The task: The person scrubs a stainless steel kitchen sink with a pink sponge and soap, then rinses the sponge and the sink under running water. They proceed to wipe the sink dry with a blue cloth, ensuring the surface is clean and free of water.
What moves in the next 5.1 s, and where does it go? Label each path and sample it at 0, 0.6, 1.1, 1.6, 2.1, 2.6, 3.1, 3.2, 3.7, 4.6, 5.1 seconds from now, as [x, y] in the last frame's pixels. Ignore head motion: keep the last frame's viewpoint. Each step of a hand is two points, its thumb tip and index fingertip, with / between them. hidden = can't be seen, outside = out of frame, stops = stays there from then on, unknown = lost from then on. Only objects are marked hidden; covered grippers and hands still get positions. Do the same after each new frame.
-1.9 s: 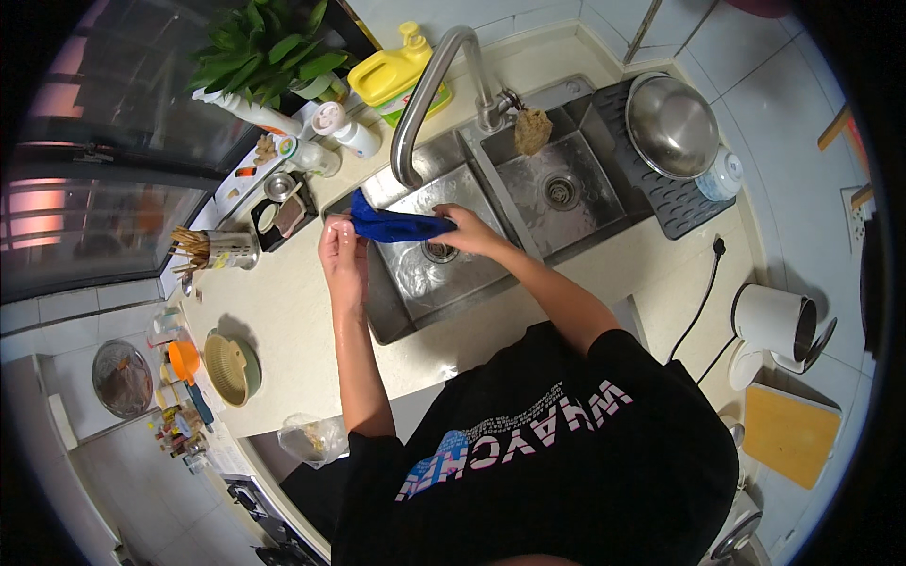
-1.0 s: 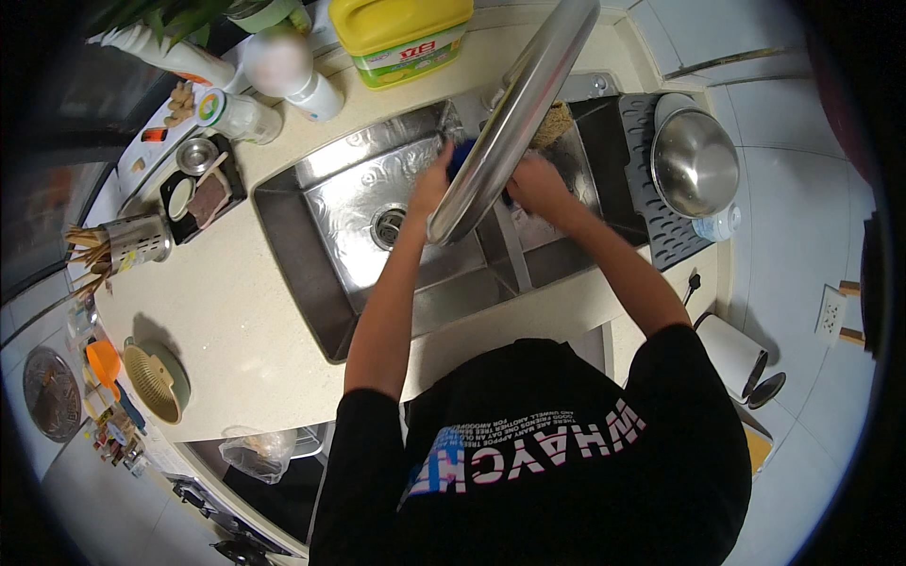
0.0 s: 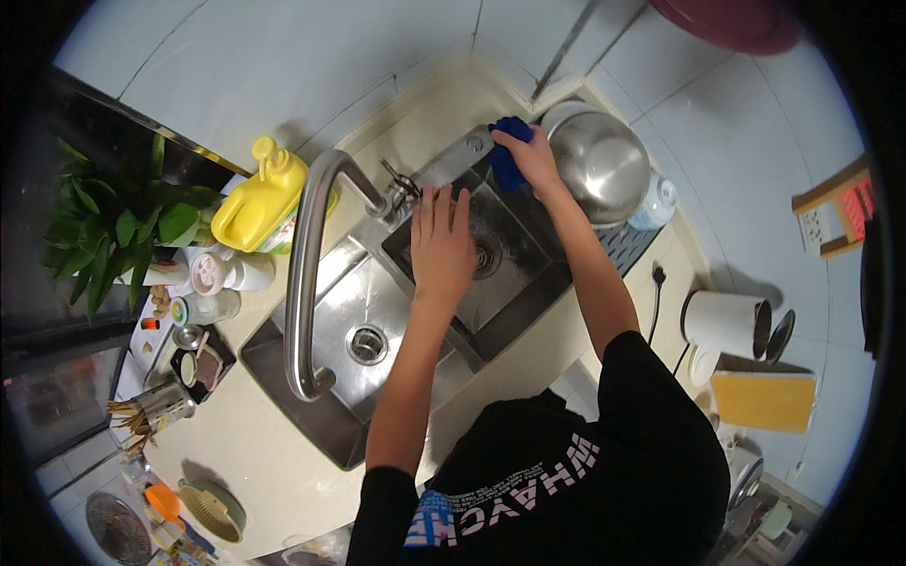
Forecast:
blue cloth: [508, 149] [457, 114] [453, 114] [410, 122] [352, 166] [467, 174] [436, 196] [448, 219] [492, 102] [487, 232] [404, 344]
left hand: [464, 237]/[464, 210] [412, 368]/[409, 360] [397, 424]/[390, 417] [411, 420]/[406, 412] [424, 422]/[419, 414] [433, 419]/[427, 411] [437, 416]/[429, 407] [438, 415]/[429, 405] [439, 414]/[428, 404] [420, 389]/[411, 385] [377, 357]/[368, 343]
right hand: [499, 132]/[509, 129] [464, 107]/[459, 93] [453, 121]/[448, 104] [418, 128]/[397, 122] [372, 161]/[349, 162] [468, 157]/[442, 149] [449, 205]/[425, 192] [458, 212]/[439, 196] [485, 91]/[485, 81] [467, 210]/[471, 201] [398, 328]/[390, 314]

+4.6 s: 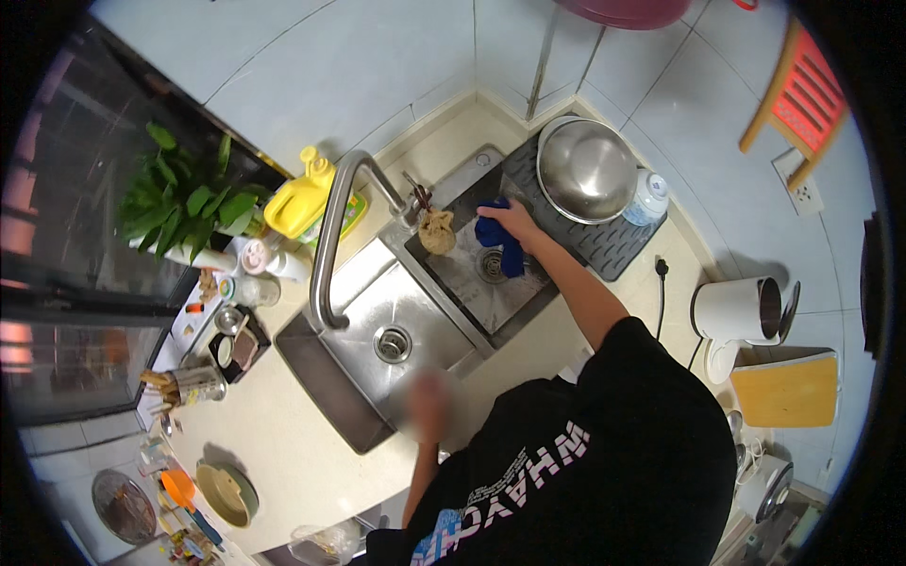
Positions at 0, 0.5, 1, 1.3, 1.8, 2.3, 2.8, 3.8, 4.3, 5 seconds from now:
blue cloth: [497, 235] [417, 324] [369, 390] [428, 406] [415, 408] [365, 396] [345, 382] [390, 367] [383, 374] [371, 380]
left hand: [437, 381]/[429, 377] [393, 334]/[387, 322] [357, 395]/[337, 374] [406, 433]/[400, 413] [398, 419]/[395, 403] [353, 421]/[339, 392] [326, 374]/[325, 363] [395, 386]/[392, 361] [382, 390]/[352, 370] [348, 379]/[349, 361]
right hand: [477, 215]/[482, 209] [411, 305]/[407, 297] [368, 371]/[360, 341] [462, 394]/[452, 382] [438, 407]/[448, 390] [410, 402]/[413, 392] [336, 380]/[336, 367] [403, 368]/[393, 360] [373, 360]/[367, 374] [363, 389]/[369, 382]

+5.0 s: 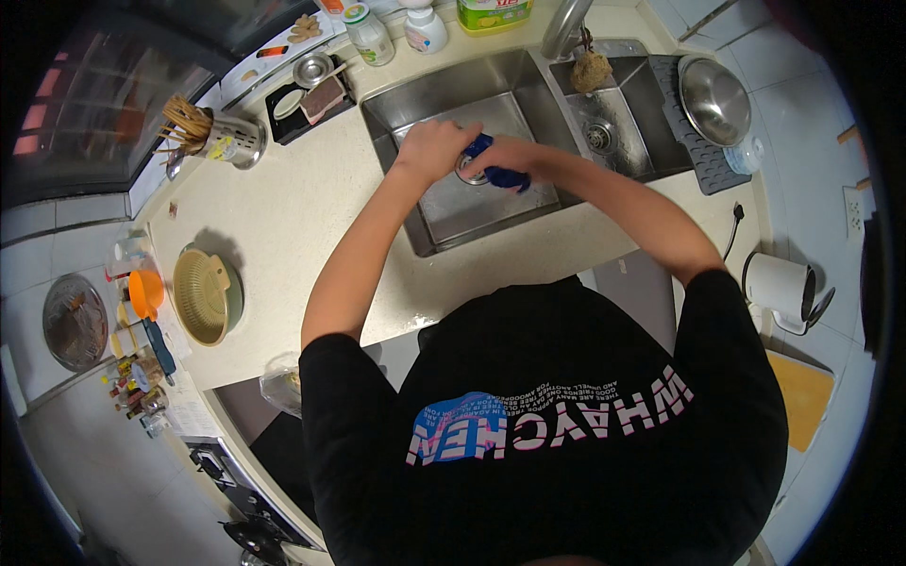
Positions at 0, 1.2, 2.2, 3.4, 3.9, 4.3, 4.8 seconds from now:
blue cloth: [488, 160] [477, 142] [476, 179] [437, 171] [470, 172] [475, 224] [436, 150]
left hand: [458, 152]/[469, 132] [466, 163]/[446, 113] [446, 171]/[435, 150] [441, 203]/[444, 146] [443, 180]/[437, 140] [443, 183]/[455, 162] [414, 154]/[414, 145]
right hand: [477, 165]/[483, 162] [482, 122]/[468, 145] [459, 148]/[460, 182] [450, 182]/[431, 155] [456, 154]/[463, 171] [456, 195]/[444, 224] [458, 181]/[457, 174]

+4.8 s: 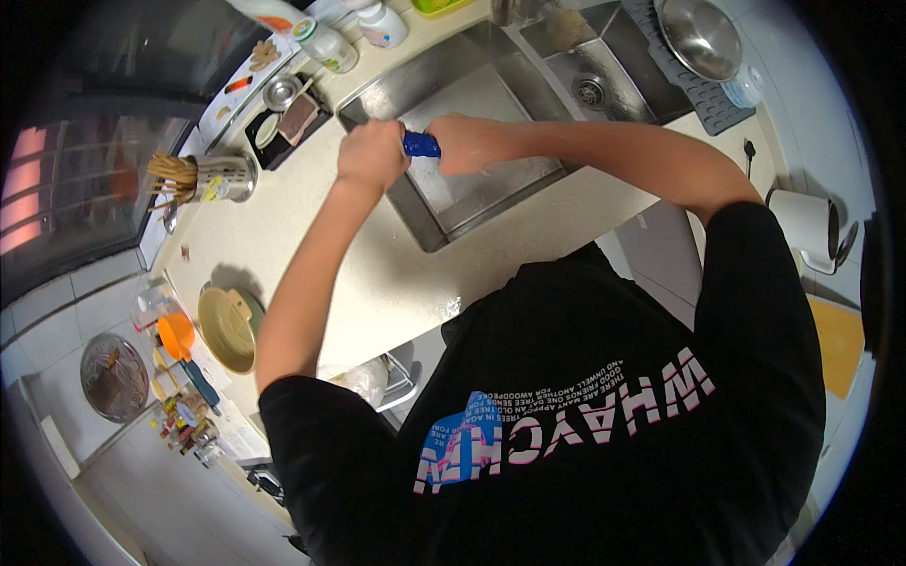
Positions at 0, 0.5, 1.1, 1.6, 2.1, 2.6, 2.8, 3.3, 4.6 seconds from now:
blue cloth: [420, 144] [430, 127] [452, 168] [490, 114] [510, 137] [512, 171] [509, 173] [508, 174] [506, 181]
glass jar with green-rimmed lid: [327, 47] [327, 47] [327, 47] [327, 47] [329, 37] [312, 53] [269, 142] [270, 242] [259, 230]
white bottle with pink top: [379, 23] [379, 23] [379, 23] [379, 23] [379, 23] [379, 23] [379, 23] [379, 23] [297, 251]
left hand: [400, 152]/[399, 143] [425, 144]/[421, 142] [452, 190]/[444, 173] [472, 156]/[448, 142] [346, 53]/[305, 33] [295, 57]/[274, 52] [244, 153]/[228, 153] [255, 245]/[239, 240] [296, 250]/[273, 232]
right hand: [448, 171]/[447, 164] [453, 111]/[437, 110] [471, 165]/[449, 153] [505, 156]/[492, 135] [517, 158]/[513, 137] [521, 192]/[519, 171] [518, 193]/[518, 170] [516, 194]/[516, 170] [515, 200]/[513, 176]

